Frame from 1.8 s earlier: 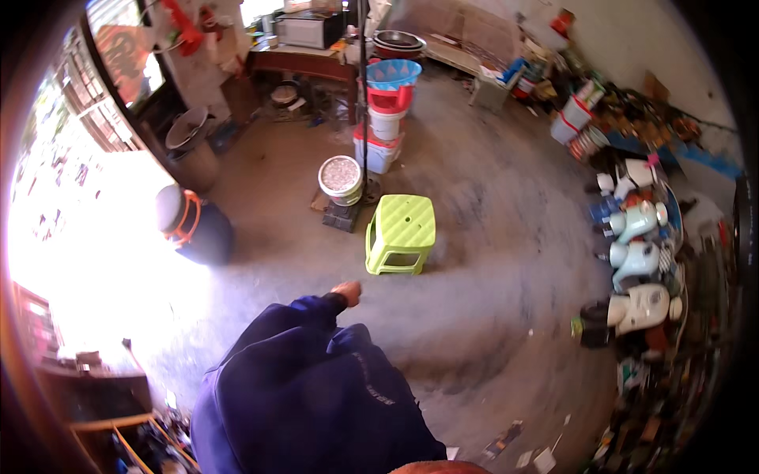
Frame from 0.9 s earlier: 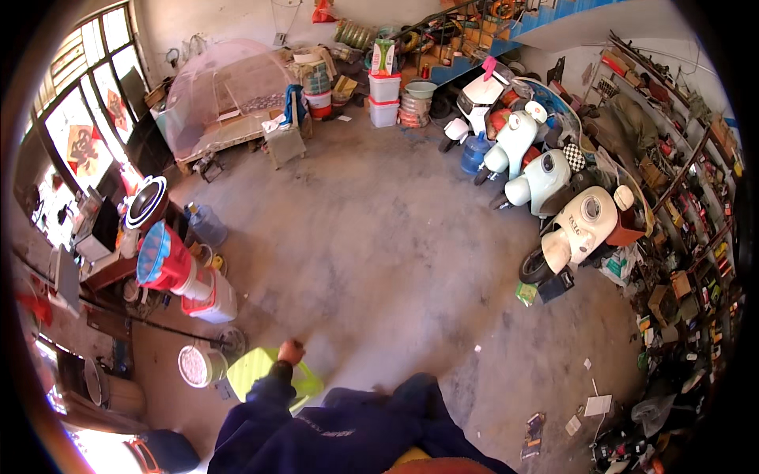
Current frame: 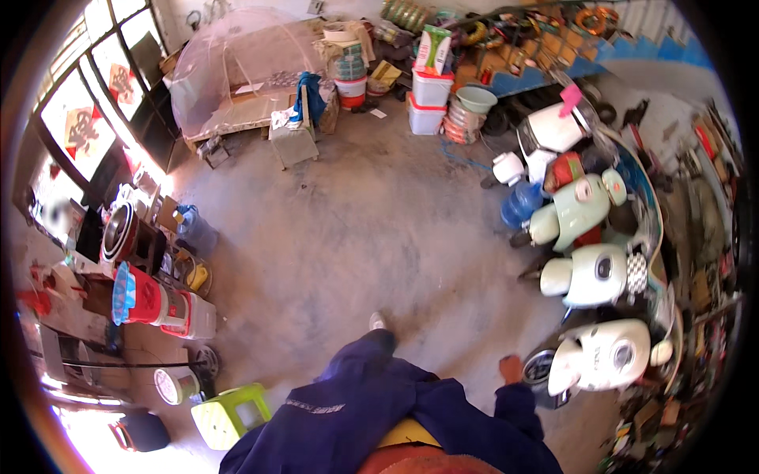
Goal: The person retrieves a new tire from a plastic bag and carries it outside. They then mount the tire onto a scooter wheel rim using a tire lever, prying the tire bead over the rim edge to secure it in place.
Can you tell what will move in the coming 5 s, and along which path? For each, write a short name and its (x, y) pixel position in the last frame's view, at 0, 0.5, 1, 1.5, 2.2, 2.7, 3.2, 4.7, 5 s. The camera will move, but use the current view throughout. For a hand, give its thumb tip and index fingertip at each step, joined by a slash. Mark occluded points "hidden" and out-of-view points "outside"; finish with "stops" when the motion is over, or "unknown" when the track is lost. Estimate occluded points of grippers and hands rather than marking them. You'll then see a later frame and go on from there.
left hand: (305, 404)/(300, 404) (329, 227)/(324, 225) (333, 255)/(328, 259) (323, 145)/(318, 146) (383, 26)/(383, 28) (430, 5)/(432, 7) (455, 9)/(452, 4) (453, 6)/(455, 6) (454, 8)/(456, 10)
right hand: (504, 358)/(504, 361) (498, 351)/(498, 355) (496, 163)/(501, 166) (466, 65)/(471, 64) (457, 16)/(461, 14) (454, 17)/(456, 13) (458, 27)/(463, 24) stops

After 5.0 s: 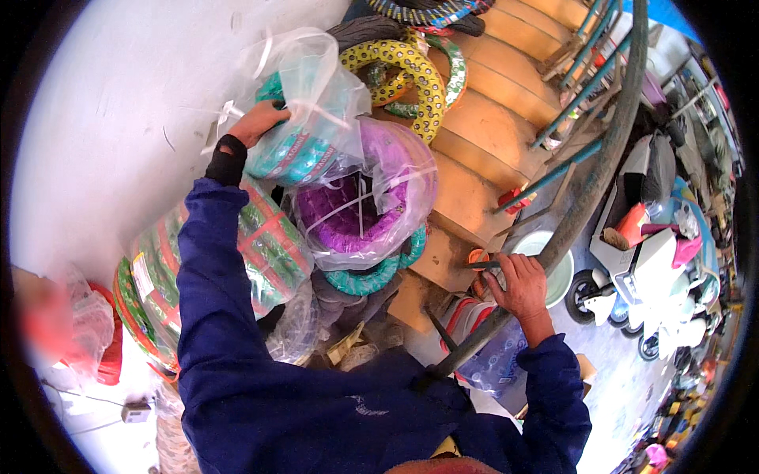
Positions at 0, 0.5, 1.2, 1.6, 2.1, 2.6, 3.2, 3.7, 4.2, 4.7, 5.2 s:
teal wrapped tire: (287, 116) (284, 125) (293, 132) (294, 128) (321, 159) (341, 203) (319, 216) (221, 334) (199, 400) (254, 413) (273, 408)
clear plastic bag of teal tires: (299, 109) (306, 106) (318, 114) (323, 114) (340, 142) (344, 191) (328, 200) (344, 201) (353, 232) (318, 209) (332, 223)
left hand: (292, 113)/(290, 102) (283, 96)/(286, 95) (303, 132)/(296, 108) (311, 107)/(317, 109) (348, 140)/(355, 135) (327, 176)/(358, 171) (291, 184)/(311, 177) (129, 337)/(204, 307) (161, 437)/(161, 391) (215, 441)/(200, 419) (246, 435)/(212, 420)
right hand: (490, 275)/(500, 255) (486, 276)/(498, 257) (488, 267)/(501, 250) (485, 268)/(499, 249) (479, 257)/(500, 231) (406, 205)/(436, 181) (381, 217)/(406, 178) (407, 208)/(409, 186) (458, 226)/(443, 198) (373, 208)/(395, 195) (365, 302)/(384, 280)

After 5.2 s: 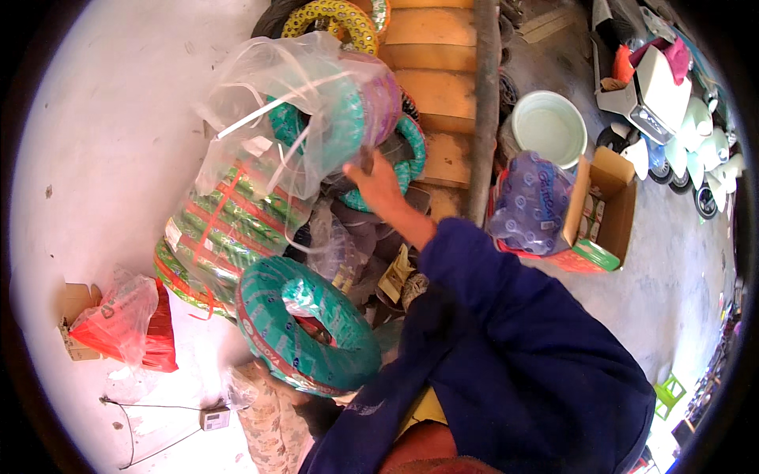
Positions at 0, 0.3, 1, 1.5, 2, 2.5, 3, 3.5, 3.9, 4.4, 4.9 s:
teal wrapped tire: (307, 325) (333, 336) (697, 365) (689, 382) hidden hidden hidden hidden hidden hidden hidden
left hand: (284, 362)/(253, 359) (277, 396)/(259, 348) (659, 387)/(667, 340) (682, 388)/(688, 368) unknown
right hand: (345, 168)/(361, 151) (412, 375)/(386, 331) unknown

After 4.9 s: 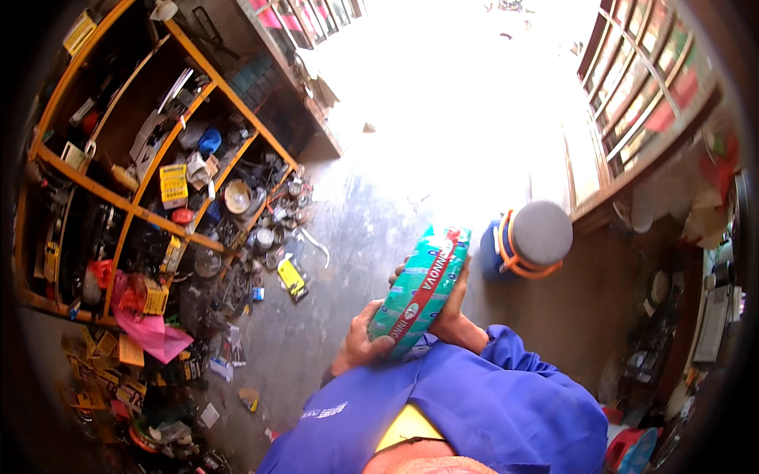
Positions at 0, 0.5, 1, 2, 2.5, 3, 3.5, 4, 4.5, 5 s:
teal wrapped tire: (421, 290) (501, 143) (496, 45) (509, 15) (490, 8) outside outside outside outside (532, 0)
left hand: (395, 340)/(395, 304) (487, 135)/(486, 129) (489, 38)/(482, 46) (512, 10)/(502, 14) (489, 0)/(480, 8) outside outside outside outside outside
right hand: (472, 254)/(412, 257) (541, 160)/(513, 138) (522, 48)/(498, 42) (522, 17)/(511, 18) (508, 12)/(497, 14) (518, 5)/(507, 4) outside (529, 1)/(529, 3) outside (542, 6)/(537, 4)

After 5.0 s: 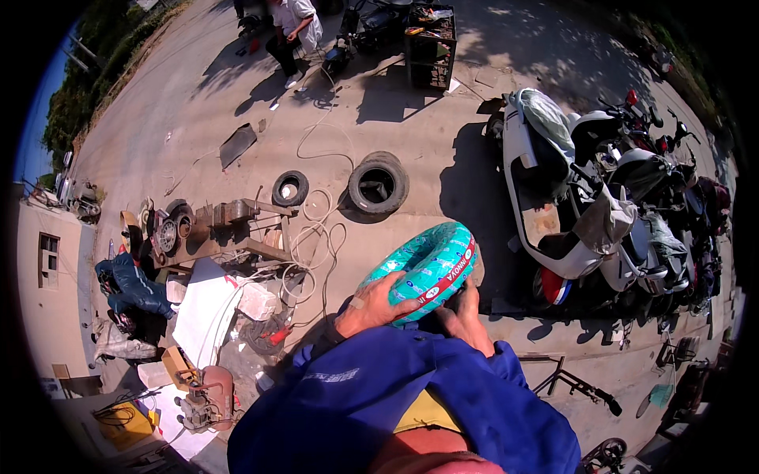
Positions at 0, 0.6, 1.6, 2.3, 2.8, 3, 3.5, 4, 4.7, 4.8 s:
teal wrapped tire: (420, 271) (454, 144) (415, 50) (391, 51) (385, 46) (385, 47) (384, 49) (388, 44) stops
yellow utility knife: hidden hidden (422, 20) (422, 20) (422, 20) (422, 20) (422, 20) (430, 17) outside outside
left hand: (418, 305)/(406, 277) (454, 151)/(440, 146) (425, 52)/(410, 55) (384, 47)/(384, 56) (382, 42)/(382, 51) (381, 41)/(381, 53) (381, 43)/(382, 54) (384, 37)/(384, 50) stops
right hand: (465, 271)/(444, 266) (483, 145)/(467, 146) (446, 33)/(445, 35) (436, 26)/(437, 29) (440, 21)/(441, 21) (435, 25)/(436, 26) (431, 29)/(430, 29) (436, 23)/(436, 21) (444, 0)/(445, 0) outside

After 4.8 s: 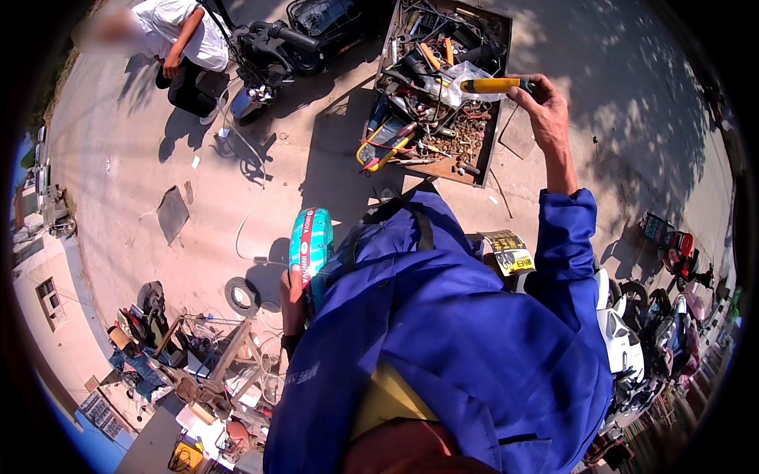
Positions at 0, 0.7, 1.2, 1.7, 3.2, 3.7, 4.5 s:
teal wrapped tire: (311, 254) (409, 248) (452, 212) (461, 230) (474, 223) (481, 215) (472, 206)
yellow utility knife: (495, 85) (507, 250) (527, 246) (522, 238) (475, 211) (478, 204) (476, 197)
left hand: (295, 266)/(304, 273) (387, 270)/(384, 250) (422, 227)/(421, 208) (455, 241)/(443, 229) (470, 262)/(457, 228) (475, 188)/(470, 179) (463, 234)/(456, 201)
right hand: (512, 89)/(513, 80) (510, 230)/(497, 227) (526, 243)/(520, 223) (517, 241)/(512, 214) (473, 228)/(472, 206) (475, 215)/(474, 195) (473, 209)/(474, 188)

